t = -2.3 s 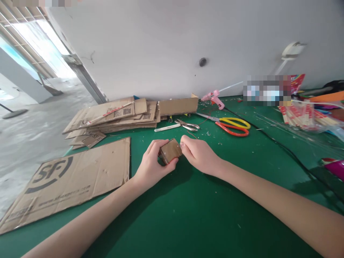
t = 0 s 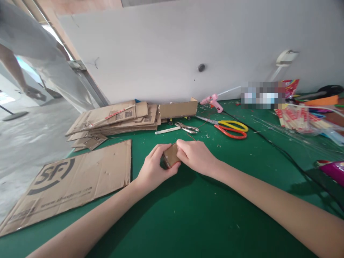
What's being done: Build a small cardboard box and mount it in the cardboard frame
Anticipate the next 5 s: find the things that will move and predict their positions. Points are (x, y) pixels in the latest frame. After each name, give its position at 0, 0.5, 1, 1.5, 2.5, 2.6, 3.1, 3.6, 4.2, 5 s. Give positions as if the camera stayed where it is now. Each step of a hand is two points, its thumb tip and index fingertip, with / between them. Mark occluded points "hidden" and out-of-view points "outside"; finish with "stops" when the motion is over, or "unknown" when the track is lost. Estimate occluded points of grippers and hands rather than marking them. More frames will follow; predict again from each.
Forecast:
small cardboard box: (171, 156) (171, 155) (171, 155) (174, 154) (173, 155) (172, 154) (165, 140) (172, 145) (180, 172) (175, 185)
scissors with red and yellow handles: (224, 126) (224, 126) (224, 126) (219, 122) (244, 139) (248, 140) (254, 128) (212, 118) (188, 141) (196, 144)
thin red wire: (192, 137) (191, 138) (192, 137) (199, 150) (185, 164) (186, 163) (190, 154) (177, 154) stops
left hand: (177, 162)/(172, 147) (175, 162)/(170, 146) (176, 161)/(172, 146) (175, 162)/(172, 145) (175, 168)/(174, 143) (176, 166)/(172, 144) (170, 149)/(161, 130) (175, 157)/(170, 132) (177, 171)/(186, 159) (171, 187)/(184, 172)
right hand: (181, 149)/(182, 153) (182, 151)/(184, 155) (181, 152)/(185, 156) (215, 126)/(227, 135) (229, 135)/(233, 133) (234, 136)/(234, 132) (233, 126)/(230, 123) (205, 118)/(205, 104) (180, 130)/(181, 136) (185, 125)/(186, 131)

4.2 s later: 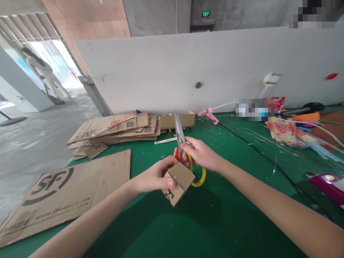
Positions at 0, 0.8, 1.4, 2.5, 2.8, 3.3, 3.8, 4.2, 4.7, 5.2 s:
small cardboard box: (178, 183) (174, 194) (158, 146) (155, 142) (152, 140) (156, 145) (154, 145) (153, 141) (155, 145) (158, 152)
scissors with red and yellow handles: (185, 154) (192, 157) (213, 158) (209, 167) (210, 178) (218, 161) (215, 165) (212, 179) (213, 163) (221, 160)
left hand: (176, 181)/(184, 171) (171, 195)/(182, 183) (165, 158)/(156, 136) (160, 152)/(154, 140) (159, 153)/(152, 143) (162, 152)/(155, 140) (161, 152)/(150, 135) (159, 153)/(153, 136) (162, 153)/(154, 136) (168, 152)/(156, 146)
right hand: (179, 144)/(179, 149) (183, 140)/(184, 145) (191, 145)/(200, 150) (189, 152)/(196, 158) (182, 156)/(192, 167) (192, 153)/(198, 156) (190, 153)/(197, 156) (186, 156)/(197, 165) (190, 153)/(197, 157) (209, 157)/(200, 160)

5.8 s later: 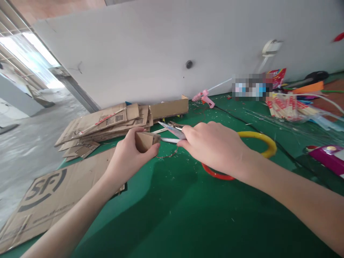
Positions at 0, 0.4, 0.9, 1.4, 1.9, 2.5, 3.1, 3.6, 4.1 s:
small cardboard box: (147, 141) (145, 138) (139, 131) (136, 134) (142, 137) (141, 150) (140, 138) (138, 128) (138, 128)
scissors with red and yellow handles: (215, 145) (212, 159) (209, 161) (213, 165) (206, 152) (209, 147) (212, 148) (207, 157) (207, 156)
left hand: (157, 145)/(145, 132) (156, 144)/(143, 122) (155, 142)/(132, 115) (152, 145)/(124, 123) (153, 147)/(144, 123) (147, 133)/(148, 137) (134, 134)/(140, 121) (135, 136)/(131, 113) (136, 137)/(131, 112)
right hand: (183, 141)/(192, 143) (180, 141)/(194, 148) (175, 140)/(187, 154) (169, 144)/(175, 160) (178, 141)/(188, 143) (193, 145)/(183, 149) (184, 136)/(197, 138) (177, 144)/(189, 147) (177, 144)/(190, 147)

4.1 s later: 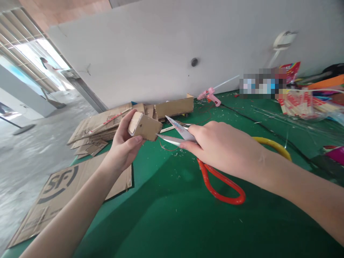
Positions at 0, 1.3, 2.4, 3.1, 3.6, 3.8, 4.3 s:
small cardboard box: (145, 127) (146, 130) (143, 123) (131, 126) (141, 127) (142, 128) (138, 125)
scissors with red and yellow handles: (215, 155) (217, 154) (217, 147) (220, 162) (209, 148) (215, 147) (215, 147)
left hand: (144, 136)/(138, 111) (160, 141)/(138, 115) (155, 140)/(129, 112) (150, 143)/(115, 127) (150, 141)/(126, 106) (149, 141)/(127, 101) (142, 132)/(135, 112)
right hand: (184, 142)/(197, 146) (184, 141)/(193, 142) (182, 133)/(198, 139) (173, 134)/(179, 151) (180, 137)/(192, 138) (182, 138)/(193, 138) (181, 141)/(189, 145)

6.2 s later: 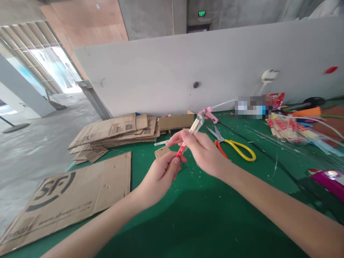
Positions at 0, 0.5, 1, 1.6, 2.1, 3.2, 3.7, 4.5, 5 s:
small cardboard box: (161, 153) (161, 153) (161, 153) (161, 153) (161, 153) (161, 153) (161, 153) (175, 162) (175, 166)
red and clear chopstick wrapper: (183, 148) (174, 157) (170, 160) (155, 147) hidden hidden hidden hidden hidden
wooden chopstick: (191, 134) (184, 147) (178, 147) (191, 123) (222, 130) (192, 139) (209, 127) (185, 129) (178, 134)
wooden chopstick: (192, 135) (186, 148) (179, 147) (192, 126) (216, 132) (182, 155) stops
left hand: (182, 157)/(183, 167) (177, 158)/(180, 161) (182, 164)/(178, 167) (157, 144)/(150, 154) (128, 143)/(125, 141) unknown
right hand: (178, 133)/(167, 145) (190, 127)/(179, 136) (172, 154)/(170, 159) (227, 100)/(222, 109) (222, 99)/(221, 107) (186, 140)/(183, 146) (209, 109)/(215, 131) (183, 111)/(190, 136) (169, 123)/(180, 143)

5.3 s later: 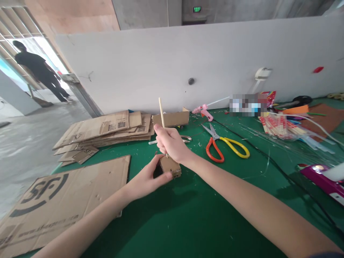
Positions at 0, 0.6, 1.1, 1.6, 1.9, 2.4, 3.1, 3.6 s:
small cardboard box: (170, 167) (172, 171) (170, 171) (179, 168) (174, 172) (171, 176) stops
wooden chopstick: (163, 128) (162, 134) (160, 135) (175, 135) (174, 141) (163, 151) stops
left hand: (171, 175)/(170, 158) (167, 158)/(172, 157) (166, 157)/(171, 157) (180, 183)/(174, 156) (176, 181)/(174, 159) (175, 184)/(173, 168) (175, 184)/(172, 166) (170, 190)/(167, 166)
right hand: (154, 123)/(166, 139) (155, 135)/(165, 149) (152, 139)/(165, 152) (163, 106)/(169, 129) (174, 102)/(179, 133) (150, 135)/(165, 157) (152, 134)/(169, 158) (150, 135)/(164, 157)

